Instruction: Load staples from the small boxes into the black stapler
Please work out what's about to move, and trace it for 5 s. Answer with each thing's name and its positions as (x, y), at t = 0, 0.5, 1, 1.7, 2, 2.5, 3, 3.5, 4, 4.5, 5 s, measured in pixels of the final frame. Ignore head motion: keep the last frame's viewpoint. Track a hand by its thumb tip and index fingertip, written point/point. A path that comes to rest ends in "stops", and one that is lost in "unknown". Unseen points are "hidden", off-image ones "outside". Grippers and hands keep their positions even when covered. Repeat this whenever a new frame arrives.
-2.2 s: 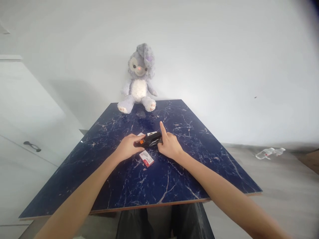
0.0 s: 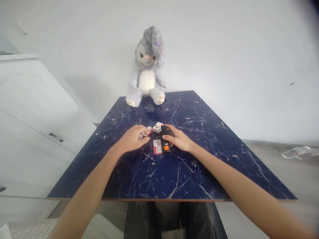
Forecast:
small red and white staple box: (142, 135) (140, 141) (156, 145) (156, 148) (156, 148) (156, 148) (156, 148) (156, 148) (156, 148) (157, 148) (162, 145)
small red and white staple box: (149, 130) (149, 130) (149, 130) (148, 132) (148, 135) (147, 134) (157, 143) (158, 145) (158, 145) (158, 144) (161, 141)
white staple box with black print: (158, 127) (158, 127) (158, 127) (158, 127) (158, 127) (158, 127) (158, 127) (158, 126) (156, 132) (157, 134) (160, 132)
left hand: (148, 138)/(149, 135) (140, 147)/(141, 140) (158, 154)/(155, 142) (148, 139)/(151, 131) (149, 141)/(152, 133) (150, 140)/(149, 129) (161, 154)/(162, 137) (155, 138)/(160, 129) (151, 132)/(157, 127) (158, 152)/(160, 129) (163, 151)/(163, 127)
right hand: (164, 136)/(163, 126) (163, 136)/(162, 126) (164, 136)/(162, 127) (163, 136)/(162, 127) (163, 136)/(162, 127) (163, 136)/(162, 127) (163, 136)/(162, 127) (163, 136)/(162, 127) (163, 136)/(162, 127) (163, 135)/(162, 127) (168, 131)/(167, 119)

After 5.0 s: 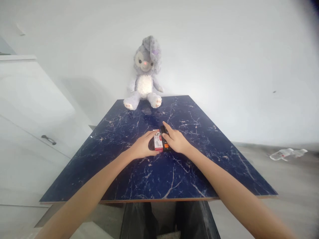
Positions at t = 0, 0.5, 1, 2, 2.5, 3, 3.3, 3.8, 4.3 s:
black stapler with orange tip: (164, 138) (196, 119) (203, 117) (204, 124) (204, 124) (204, 124) (204, 124) (204, 124) (206, 127)
small red and white staple box: (159, 149) (191, 128) (197, 130) (197, 130) (197, 130) (197, 130) (197, 130) (197, 130) hidden
small red and white staple box: (159, 147) (192, 126) (196, 127) stops
small red and white staple box: (158, 143) (191, 123) (196, 123) (196, 123) (196, 123) (196, 123) (196, 123) (196, 123) hidden
white staple box with black print: (157, 134) (189, 119) (193, 118) (193, 118) (193, 118) (193, 118) (193, 118) (193, 118) (190, 119)
left hand: (159, 153)/(160, 130) (194, 134)/(194, 117) (194, 123)/(192, 117) (169, 126)/(168, 118) (170, 125)/(168, 119) (163, 124)/(160, 117) (163, 124)/(159, 115) (168, 131)/(167, 125) (167, 126)/(162, 119)
right hand: (165, 133)/(163, 122) (200, 118)/(203, 111) (215, 114)/(214, 111) (166, 137)/(157, 134) (166, 139)/(159, 139) (167, 137)/(163, 139) (172, 134)/(166, 129) (171, 132)/(169, 127) (190, 120)/(191, 111)

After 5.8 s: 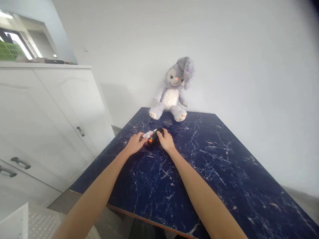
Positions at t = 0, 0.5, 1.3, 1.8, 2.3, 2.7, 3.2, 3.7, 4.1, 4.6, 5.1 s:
black stapler with orange tip: (155, 138) (154, 138) (155, 137) (155, 138) (156, 136) (155, 137) (156, 136) (156, 136) (156, 135) (157, 135) (161, 137)
left hand: (147, 137)/(146, 135) (145, 136)/(146, 134) (147, 137)/(147, 134) (148, 139)/(148, 135) (137, 134)/(138, 134) (146, 136)/(146, 134) (148, 140)/(147, 134) stops
right hand: (159, 131)/(161, 128) (162, 130)/(161, 129) (162, 131)/(161, 129) (169, 130)/(166, 129) (165, 134)/(163, 130) (163, 136)/(161, 130) (163, 136)/(161, 130) (162, 136)/(160, 130) (162, 135)/(160, 130) (163, 137)/(159, 133) (166, 141)/(165, 139)

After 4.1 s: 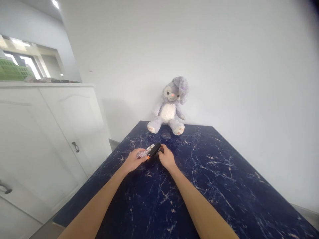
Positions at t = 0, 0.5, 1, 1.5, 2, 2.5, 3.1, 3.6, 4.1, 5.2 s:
black stapler with orange tip: (154, 152) (155, 152) (159, 154) (155, 155) (155, 153) (156, 158) (158, 163) stops
small red and white staple box: (143, 153) (143, 154) (144, 153) (143, 153) (143, 153) (144, 153) (145, 154) (146, 146) (151, 151) (149, 153)
left hand: (146, 157)/(146, 151) (147, 156)/(146, 151) (146, 156)/(144, 151) (146, 157)/(145, 152) (144, 153)/(144, 149) (143, 155)/(143, 153) (144, 159)/(146, 152) (144, 151)/(143, 144) (146, 154)/(147, 150) (145, 154)/(147, 150)
right hand: (160, 152)/(158, 145) (161, 153)/(157, 149) (165, 157)/(164, 155) (164, 158)/(161, 155) (172, 155)/(168, 153) (172, 153)/(169, 151) (175, 146)/(176, 146) (166, 151)/(162, 148) (162, 153)/(157, 148) (158, 155)/(157, 150)

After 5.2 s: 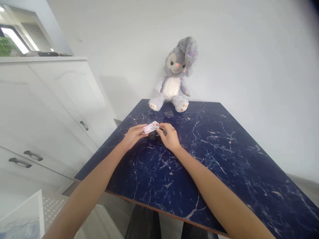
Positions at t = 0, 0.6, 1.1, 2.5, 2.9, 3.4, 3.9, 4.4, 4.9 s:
small red and white staple box: hidden (141, 129) (137, 121) (146, 130) (147, 130) (146, 131) (150, 132) (151, 133) (150, 129)
small red and white staple box: (150, 128) (146, 128) (143, 128) hidden hidden hidden hidden hidden hidden
left hand: (146, 129)/(148, 126) (139, 132)/(138, 130) (136, 124)/(135, 119) (144, 130)/(145, 128) (143, 128)/(144, 127) (144, 129)/(145, 127) (145, 133)/(146, 131) (146, 134)/(147, 131) (145, 132)/(147, 126)
right hand: (158, 129)/(158, 126) (158, 130)/(157, 127) (158, 130)/(157, 127) (158, 130)/(157, 127) (159, 130)/(155, 127) (154, 135)/(154, 129) (160, 129)/(160, 126) (159, 130)/(160, 125) (157, 134)/(156, 124)

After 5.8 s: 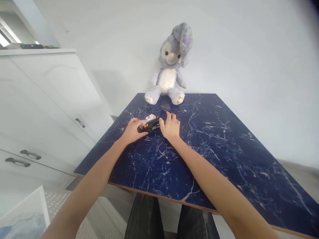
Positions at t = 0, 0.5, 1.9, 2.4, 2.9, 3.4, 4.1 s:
small red and white staple box: hidden hidden (135, 123) (135, 124) (158, 128) (157, 135) (162, 133)
left hand: (147, 134)/(146, 121) (148, 134)/(145, 122) (153, 136)/(154, 126) (137, 128)/(135, 122) (159, 132)/(159, 127) (147, 128)/(147, 122) (146, 129)/(143, 119)
right hand: (161, 119)/(167, 112) (158, 120)/(162, 111) (166, 116)/(162, 116) (166, 116)/(161, 121) (172, 114)/(168, 114) (156, 126)/(159, 131) (170, 123)/(169, 121)

